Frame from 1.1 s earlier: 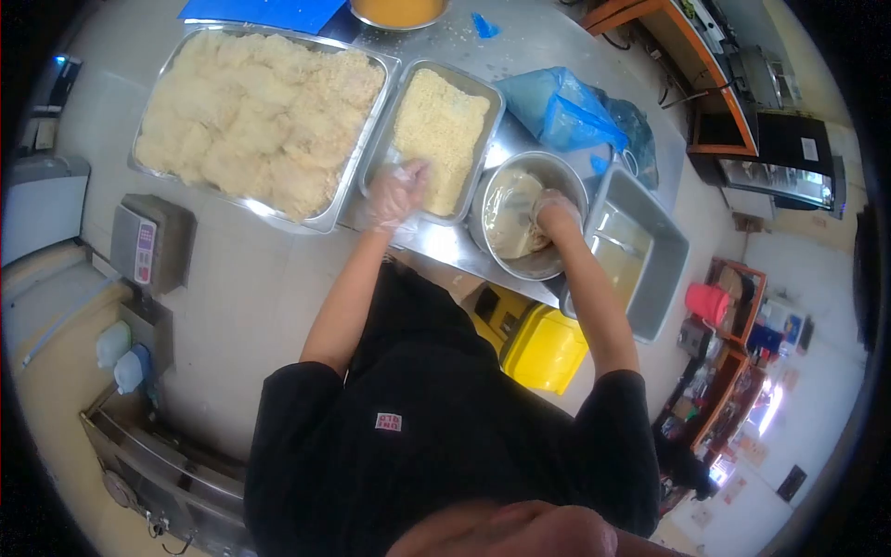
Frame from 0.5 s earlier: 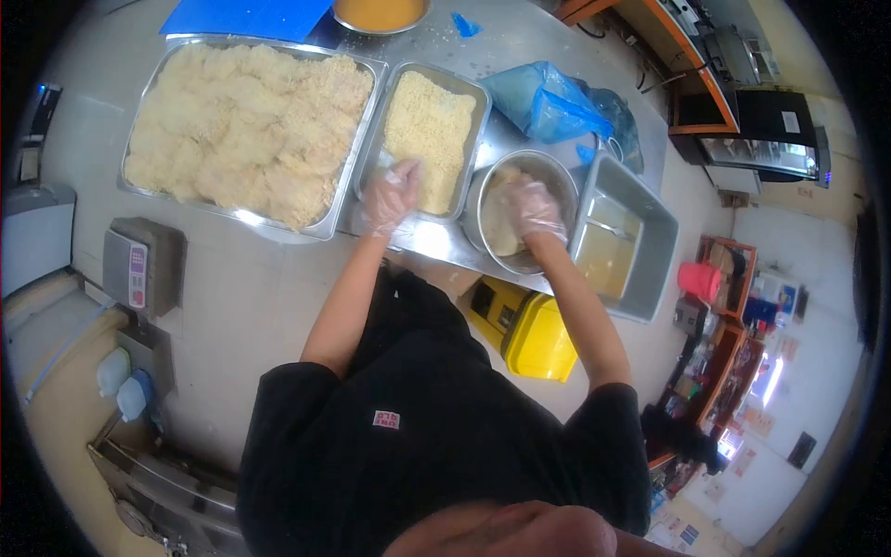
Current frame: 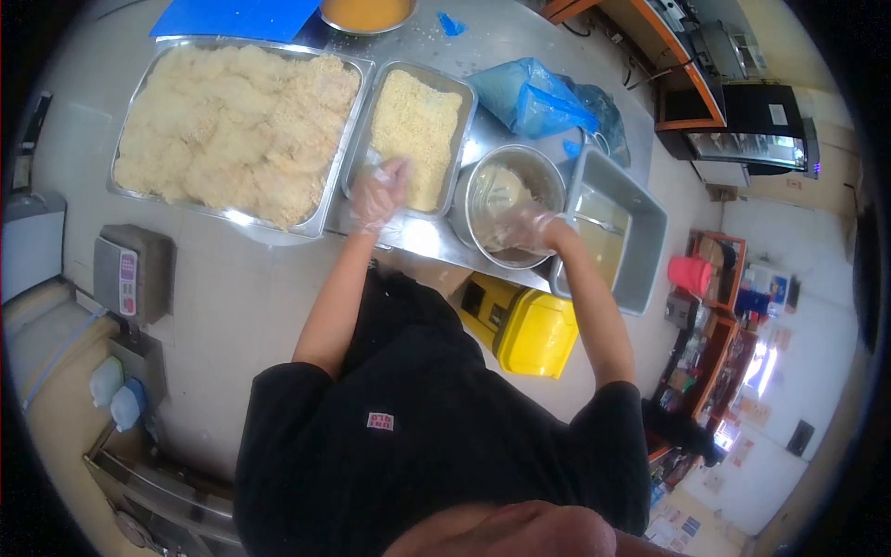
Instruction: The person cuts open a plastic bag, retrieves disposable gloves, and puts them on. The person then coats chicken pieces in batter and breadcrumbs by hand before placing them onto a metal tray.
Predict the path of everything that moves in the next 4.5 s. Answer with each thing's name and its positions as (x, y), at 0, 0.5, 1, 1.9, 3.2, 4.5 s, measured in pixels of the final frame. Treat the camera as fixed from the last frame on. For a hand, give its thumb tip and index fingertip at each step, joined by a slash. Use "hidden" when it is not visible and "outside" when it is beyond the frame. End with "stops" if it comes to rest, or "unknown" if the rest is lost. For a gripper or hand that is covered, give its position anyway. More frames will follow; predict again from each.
battered chicken piece: (504, 212) (500, 220) (501, 197) (527, 198) (531, 208) (399, 124)
left hand: (407, 166)/(405, 165) (408, 166)/(406, 166) (409, 168)/(406, 166) (443, 155)/(433, 120) (436, 118)/(422, 85) (416, 191)/(366, 139)
right hand: (506, 237)/(500, 221) (497, 233)/(502, 228) (517, 195)/(512, 193) (557, 200)/(566, 192) (551, 214)/(563, 203) (457, 163)/(464, 151)

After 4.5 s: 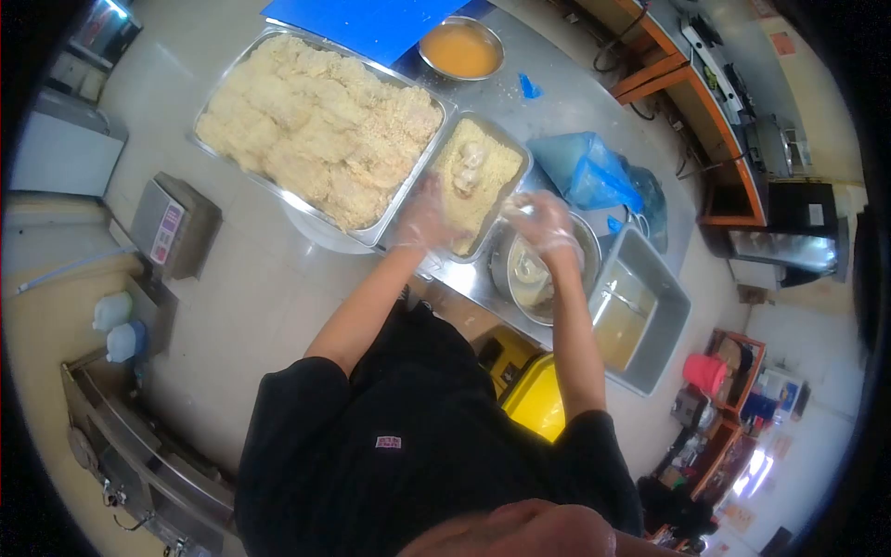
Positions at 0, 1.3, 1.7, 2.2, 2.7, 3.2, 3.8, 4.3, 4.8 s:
battered chicken piece: (468, 167) (487, 169) (488, 172) (488, 172) (484, 172) (491, 176) (498, 174) (482, 162) (498, 171)
left hand: (468, 231)/(436, 173) (508, 186)/(507, 168) (479, 224)/(461, 195) (465, 191)/(450, 162) (492, 183)/(475, 146) (492, 197)/(502, 157) (494, 170)/(496, 155) (488, 167)/(498, 156) (520, 184)/(520, 162)
right hand: (512, 213)/(520, 204) (546, 252)/(548, 239) (541, 251)/(542, 238) (544, 249)/(542, 242) (543, 250)/(542, 237) (547, 252)/(545, 240) (540, 251)/(538, 239) (547, 252)/(544, 244) (537, 251)/(536, 238)

